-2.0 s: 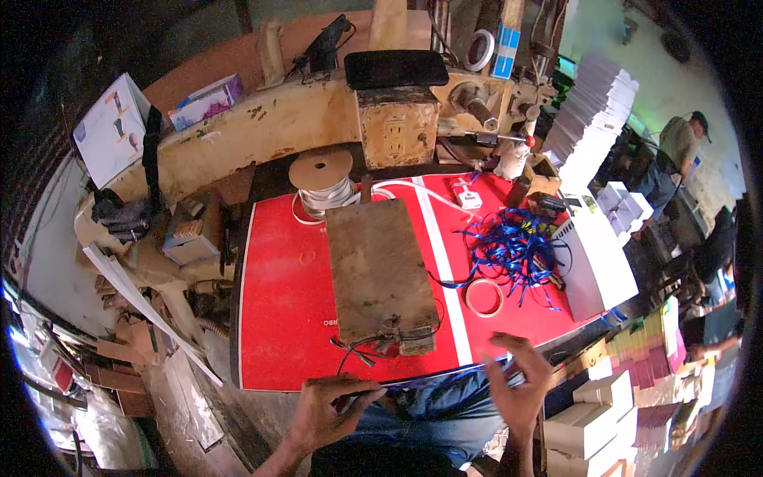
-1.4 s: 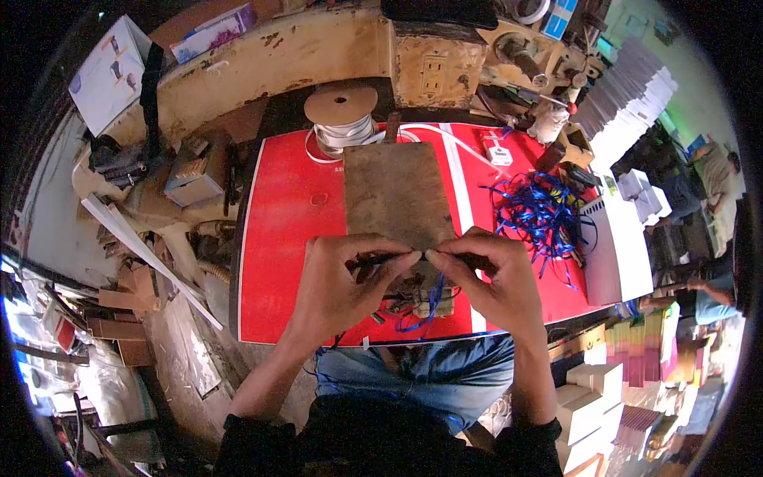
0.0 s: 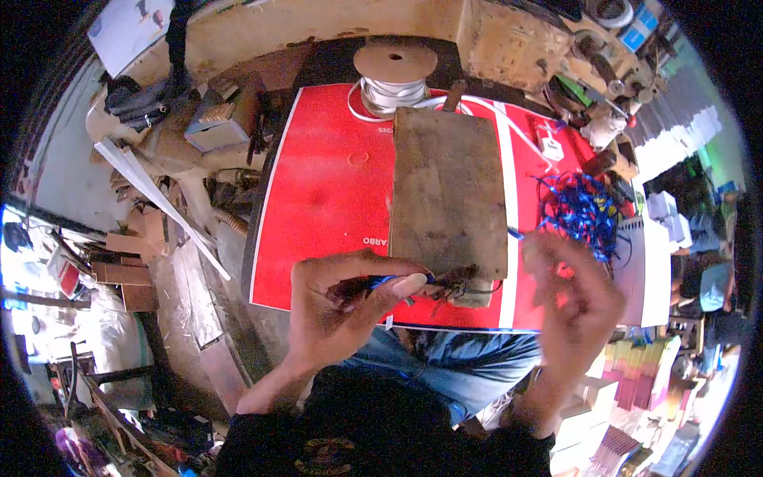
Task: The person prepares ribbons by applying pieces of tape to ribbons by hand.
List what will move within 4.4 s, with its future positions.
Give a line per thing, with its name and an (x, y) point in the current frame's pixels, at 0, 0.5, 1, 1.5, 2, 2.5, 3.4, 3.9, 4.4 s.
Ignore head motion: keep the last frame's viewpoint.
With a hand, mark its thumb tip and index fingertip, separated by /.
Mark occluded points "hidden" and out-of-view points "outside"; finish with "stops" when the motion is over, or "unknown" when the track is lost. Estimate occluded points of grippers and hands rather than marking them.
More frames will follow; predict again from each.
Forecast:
long blue ribbon: (387, 284) (391, 341) (279, 360) (303, 376) (414, 350) (325, 306) (325, 308) (326, 308) (375, 343)
left hand: (410, 281)/(411, 269) (293, 366)/(294, 346) (105, 323)/(107, 315) (176, 317)/(171, 292) (403, 343)/(404, 335) (321, 259)/(321, 260) (324, 262)/(325, 261) (324, 260)/(322, 260) (376, 324)/(377, 319)
right hand: (527, 264)/(539, 237) (584, 332)/(588, 310) (637, 320)/(639, 303) (441, 383)/(444, 374) (443, 339)/(450, 322) (563, 23)/outside outside (567, 21)/outside (576, 229)/(585, 201)

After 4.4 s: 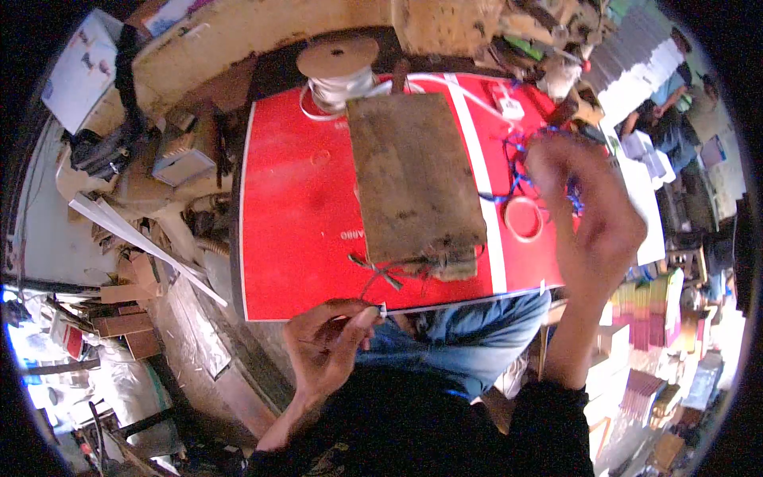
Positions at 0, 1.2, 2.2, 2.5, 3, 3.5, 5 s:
long blue ribbon: (367, 332) (466, 303) (410, 348) (435, 300) (430, 215) (385, 194) (346, 272)
left hand: (364, 312)/(365, 307) (367, 324)/(364, 318) (399, 341)/(400, 333) (413, 316)/(414, 308) (406, 216)/(402, 212) (372, 195)/(367, 192) (333, 278)/(330, 274)
right hand: (538, 174)/(541, 144) (546, 290)/(550, 286) (451, 350)/(454, 312) (457, 317)/(459, 300) (453, 214)/(450, 207) (515, 193)/(509, 188) outside

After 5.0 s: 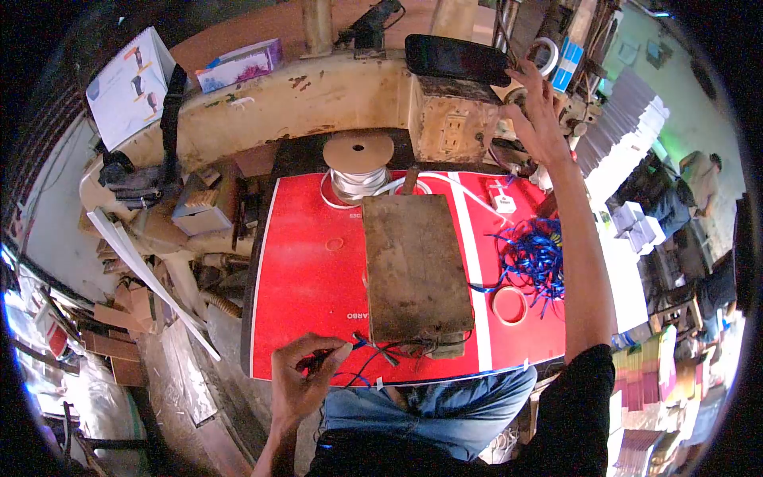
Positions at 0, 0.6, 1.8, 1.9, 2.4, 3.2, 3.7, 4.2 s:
long blue ribbon: (355, 346) (355, 348) (412, 386) (409, 395) (467, 379) (446, 377) (431, 382) (432, 306)
left hand: (344, 350)/(341, 346) (343, 353)/(340, 349) (397, 392)/(397, 385) (405, 401)/(403, 394) (377, 393)/(374, 388) (373, 389)/(369, 386) (418, 389)/(420, 381) (420, 309)/(415, 304)
right hand: (509, 104)/(515, 69) (493, 103)/(512, 51) (427, 376)/(428, 362) (429, 391)/(431, 383) (530, 363)/(532, 363) (530, 364)/(535, 360) (443, 388)/(441, 378) (443, 306)/(443, 303)

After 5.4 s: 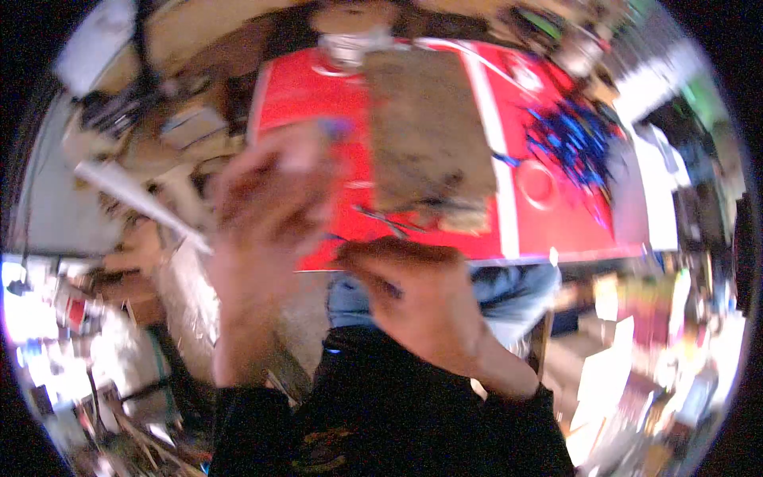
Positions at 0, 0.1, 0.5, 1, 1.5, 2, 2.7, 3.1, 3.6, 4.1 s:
long blue ribbon: (334, 238) (322, 245) (324, 273) (458, 371) (353, 363) (371, 374) (350, 348) (348, 324) (315, 359) (324, 352)
left hand: (290, 165)/(298, 141) (227, 210)/(231, 168) (269, 246)/(267, 237) (458, 362)/(453, 356) (279, 323)/(267, 316) (362, 375)/(347, 367) (311, 328)/(314, 321) (289, 315)/(291, 305) (238, 301)/(239, 290) (252, 306)/(251, 294)
right hand: (363, 274)/(351, 234) (376, 323)/(354, 289) (531, 353)/(527, 338) (469, 380)/(472, 367) (429, 386)/(430, 378) (389, 372)/(395, 363) (391, 367)/(397, 361) (370, 356)/(380, 349) (383, 351)/(394, 342) (391, 362)/(401, 352)

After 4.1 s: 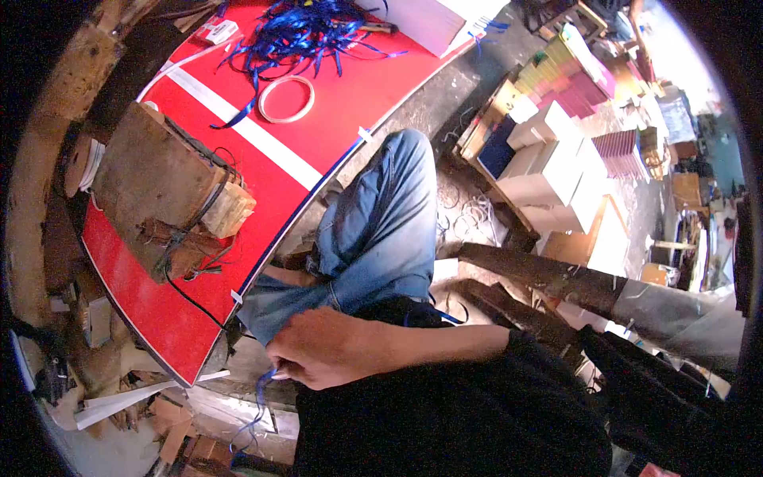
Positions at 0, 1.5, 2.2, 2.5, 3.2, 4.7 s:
long blue ribbon: (260, 399) (250, 394) (255, 392) (258, 410) (245, 406) (238, 396)
left hand: (204, 406)/(202, 396) (218, 383)/(219, 371) (214, 389)/(215, 377) (202, 399)/(204, 385) (200, 396)/(203, 382) (210, 391)/(206, 379)
right hand: (286, 376)/(288, 360) (263, 401)/(255, 386) (283, 379)/(278, 365) (246, 398)/(246, 383) (276, 387)/(272, 371) (252, 404)/(249, 392)

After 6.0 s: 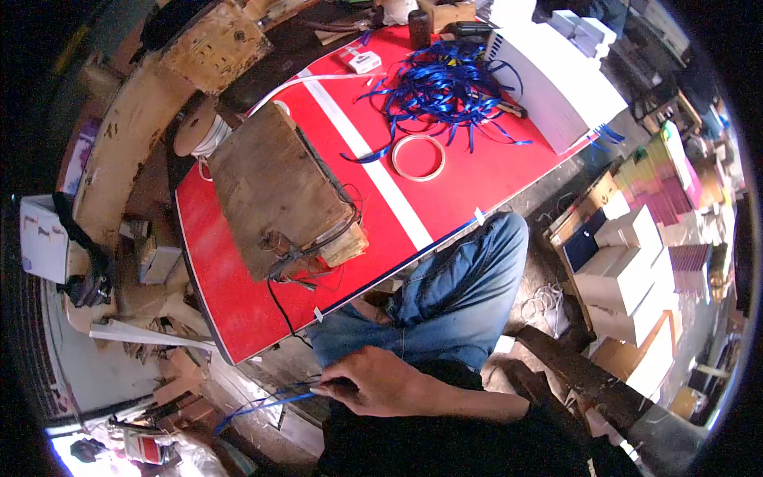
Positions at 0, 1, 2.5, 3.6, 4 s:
long blue ribbon: (274, 401) (295, 370) (330, 347) (357, 332) (393, 275)
left hand: (239, 386)/(239, 380) (281, 352)/(282, 348) (323, 355)/(325, 341) (345, 343)/(345, 335) (318, 331)/(315, 327)
right hand: (326, 392)/(328, 386) (324, 384)/(330, 368) (328, 355)/(334, 343) (397, 305)/(396, 298) (486, 217)/(488, 210)

